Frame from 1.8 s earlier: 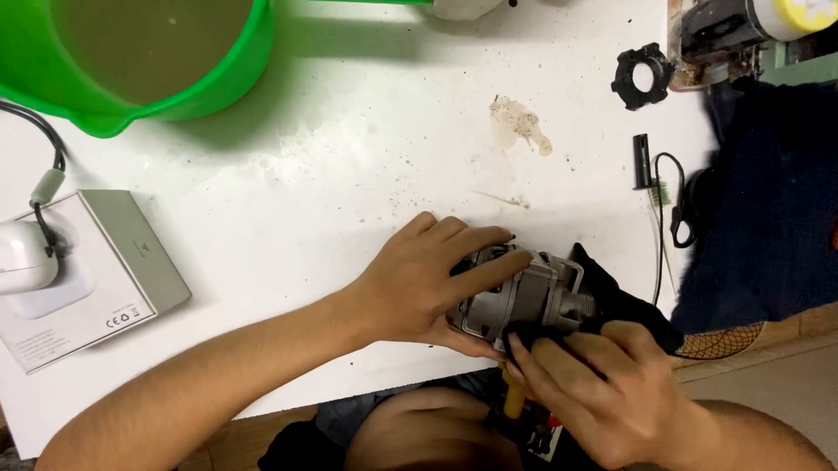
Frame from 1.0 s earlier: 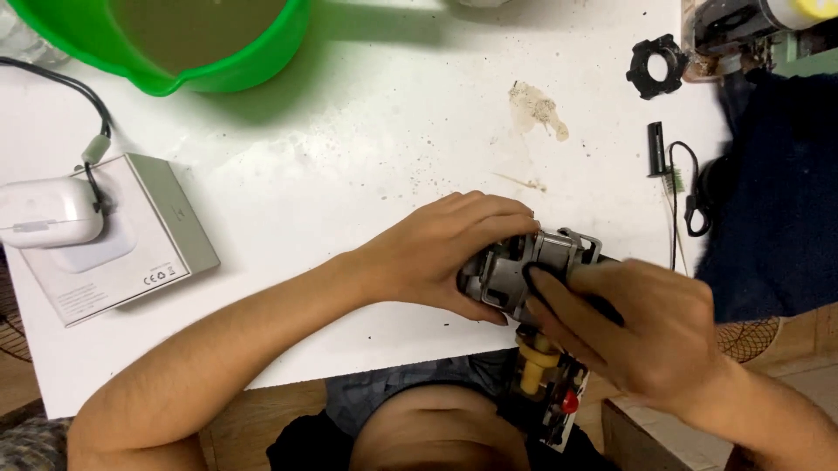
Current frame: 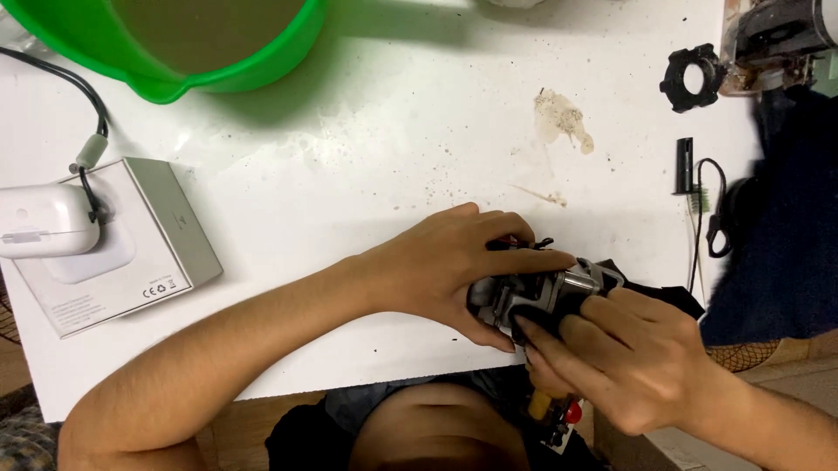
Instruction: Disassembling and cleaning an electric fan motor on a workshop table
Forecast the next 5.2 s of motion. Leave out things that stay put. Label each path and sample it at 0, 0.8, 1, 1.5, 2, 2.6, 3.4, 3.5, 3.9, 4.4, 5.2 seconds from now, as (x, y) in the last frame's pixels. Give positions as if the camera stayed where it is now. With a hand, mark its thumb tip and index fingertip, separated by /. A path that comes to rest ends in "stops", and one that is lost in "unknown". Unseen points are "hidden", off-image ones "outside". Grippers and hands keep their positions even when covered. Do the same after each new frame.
gray metal fan motor assembly: (537, 290) (554, 306) (543, 302) (553, 300) (564, 262) (570, 263) (573, 278) (574, 281) stops
black cleaning cloth: (605, 304) (665, 336) (653, 318) (657, 344) (660, 254) (663, 282) (641, 306) (667, 284) (661, 296) stops
left hand: (514, 351)/(566, 262) (515, 359)/(562, 264) (513, 353)/(559, 257) (520, 339)/(552, 250) (562, 314)/(556, 198) (545, 327)/(568, 197) (541, 327)/(564, 226) (544, 331)/(566, 226) (546, 330)/(570, 225) (545, 332)/(570, 227) (541, 337)/(568, 230)
right hand: (529, 343)/(531, 318) (551, 386)/(551, 345) (557, 326)/(577, 293) (539, 374)/(564, 338) (589, 264)/(592, 229) (603, 303)/(590, 274) (611, 347)/(596, 316) (642, 312)/(628, 288) (629, 328)/(614, 296) (600, 375)/(577, 347) (606, 361)/(589, 325)

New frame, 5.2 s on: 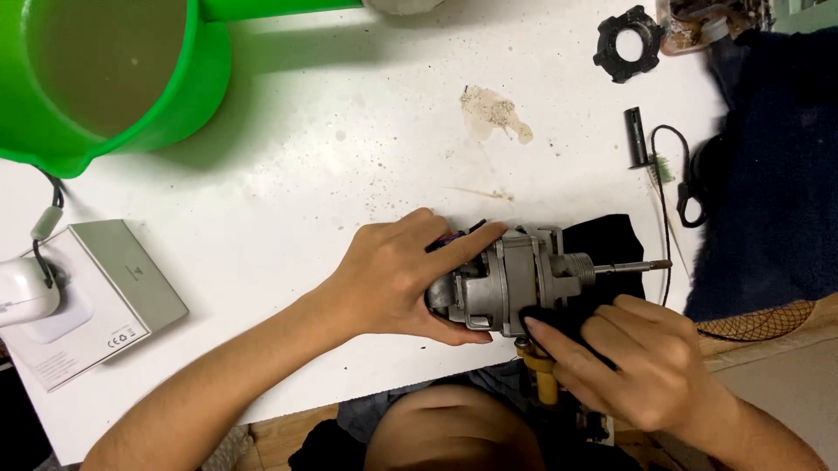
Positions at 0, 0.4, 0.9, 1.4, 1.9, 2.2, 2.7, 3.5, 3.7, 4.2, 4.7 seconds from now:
black cleaning cloth: (597, 283) (587, 297) (595, 299) (589, 302) (661, 304) (626, 284) (583, 254) (562, 346) (573, 350) (540, 299) (538, 294)
left hand: (493, 337)/(498, 228) (490, 338)/(497, 227) (488, 338)/(495, 228) (487, 340)/(482, 231) (487, 345)/(484, 235) (486, 345)/(484, 233) (489, 345)/(485, 235) (489, 339)/(483, 233) (489, 339)/(480, 233) (495, 332)/(473, 229) (499, 334)/(473, 235)
right hand: (554, 356)/(533, 321) (547, 366)/(522, 329) (526, 361)/(518, 307) (526, 340)/(517, 296) (693, 251)/(679, 242) (624, 251)/(610, 223) (587, 263)/(532, 260) (557, 360)/(523, 305) (546, 376)/(525, 317) (539, 345)/(527, 281) (525, 351)/(526, 293)

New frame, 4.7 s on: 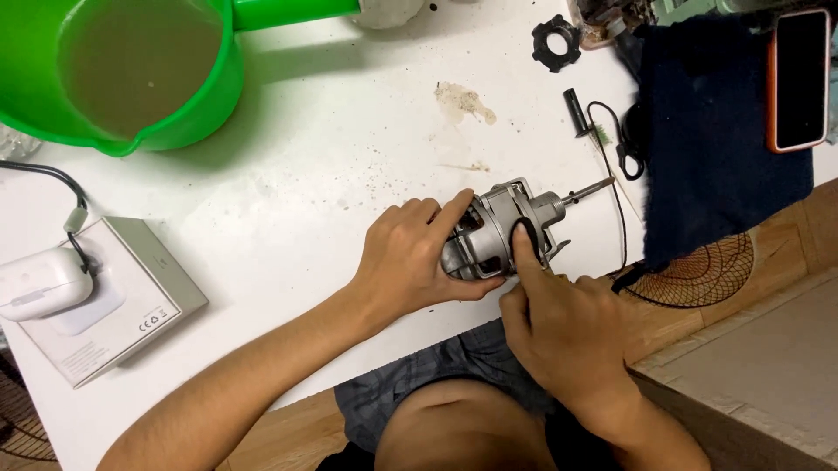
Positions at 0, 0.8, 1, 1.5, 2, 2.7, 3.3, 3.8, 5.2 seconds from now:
gray metal fan motor assembly: (503, 232) (502, 231) (503, 232) (505, 233) (506, 231) (528, 281) (508, 277) (487, 252) (482, 254)
black cleaning cloth: (529, 233) (518, 213) (522, 222) (532, 268) (543, 341) (610, 368) (577, 357) (555, 296) (579, 324)
left hand: (502, 280)/(469, 193) (505, 283)/(473, 195) (504, 284)/(472, 194) (503, 284)/(472, 196) (501, 282)/(473, 192) (564, 348)/(506, 246) (489, 270)/(491, 257) (433, 245)/(444, 236) (433, 248)/(441, 243)
right hand: (527, 286)/(520, 233) (521, 276)/(515, 207) (519, 291)/(520, 220) (539, 339)/(534, 273) (538, 346)/(534, 303) (563, 352)/(580, 326) (557, 356)/(548, 313) (549, 286)/(523, 303) (558, 285)/(535, 300)

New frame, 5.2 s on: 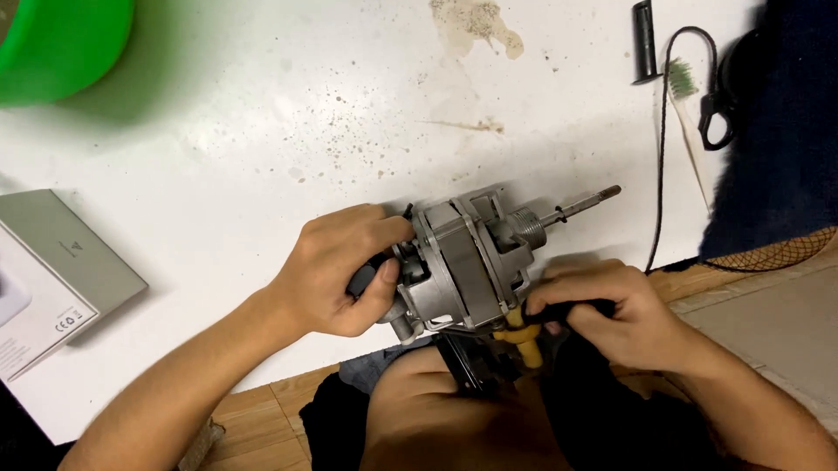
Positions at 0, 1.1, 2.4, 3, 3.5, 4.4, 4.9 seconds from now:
black cleaning cloth: (581, 353) (578, 377) (550, 355) (549, 329) (529, 286) (508, 322) (485, 286)
left hand: (393, 260)/(409, 245) (386, 258)/(416, 234) (381, 252)/(404, 233) (383, 251)/(406, 229) stops
right hand: (565, 296)/(531, 312) (556, 312)/(509, 317) (522, 327)/(492, 313) (543, 341)/(499, 317) (511, 296)/(493, 250) (496, 329)/(465, 294) (501, 330)/(477, 280)

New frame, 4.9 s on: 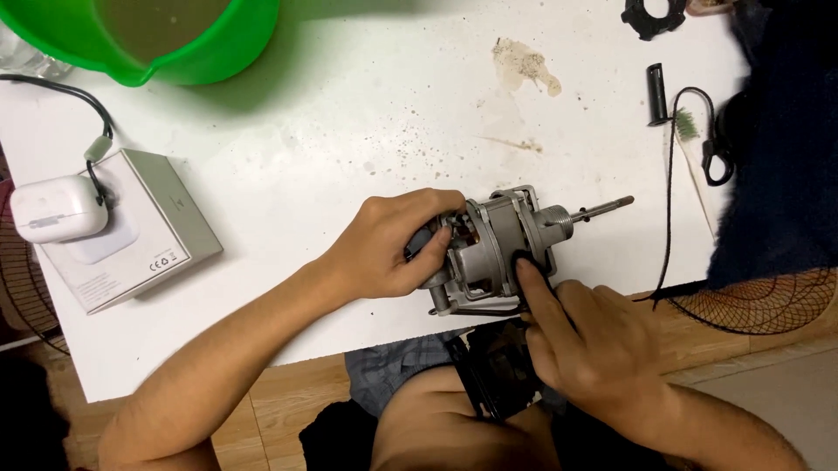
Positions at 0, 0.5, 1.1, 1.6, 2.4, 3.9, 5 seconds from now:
black cleaning cloth: (529, 267) (559, 308) (579, 326) (475, 384) (484, 324) (480, 320) (477, 332)
right hand: (541, 308)/(522, 261) (555, 309)/(525, 300) (595, 333)/(556, 307) (487, 385)/(471, 317) (491, 344)/(464, 301) (502, 334)/(477, 305) (485, 337)/(472, 293)

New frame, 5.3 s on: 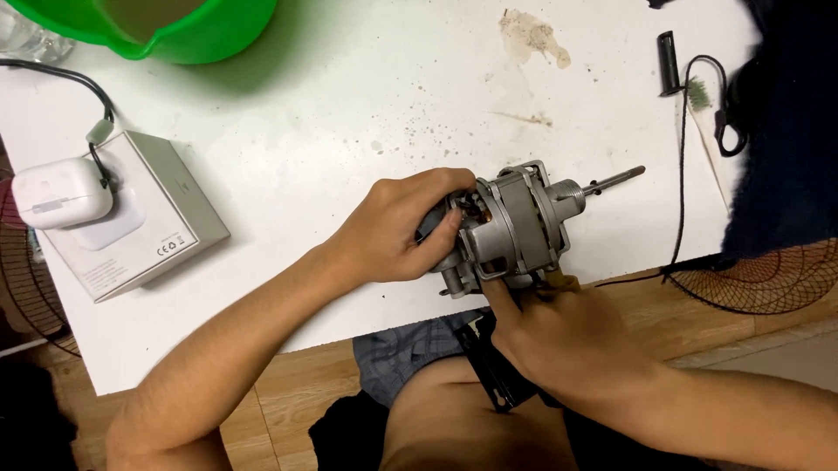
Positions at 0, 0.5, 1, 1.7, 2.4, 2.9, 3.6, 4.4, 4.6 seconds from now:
black cleaning cloth: (500, 332) (504, 340) (495, 340) (493, 342) (516, 331) (602, 395) (516, 304) (514, 287) (514, 291)
right hand: (517, 316)/(491, 273) (511, 319)/(494, 280) (524, 309)/(483, 268) (524, 303)/(486, 275) (522, 342)/(495, 312) (595, 348)/(561, 316) (530, 325)/(484, 293) (523, 321)/(497, 278) (531, 300)/(480, 270)

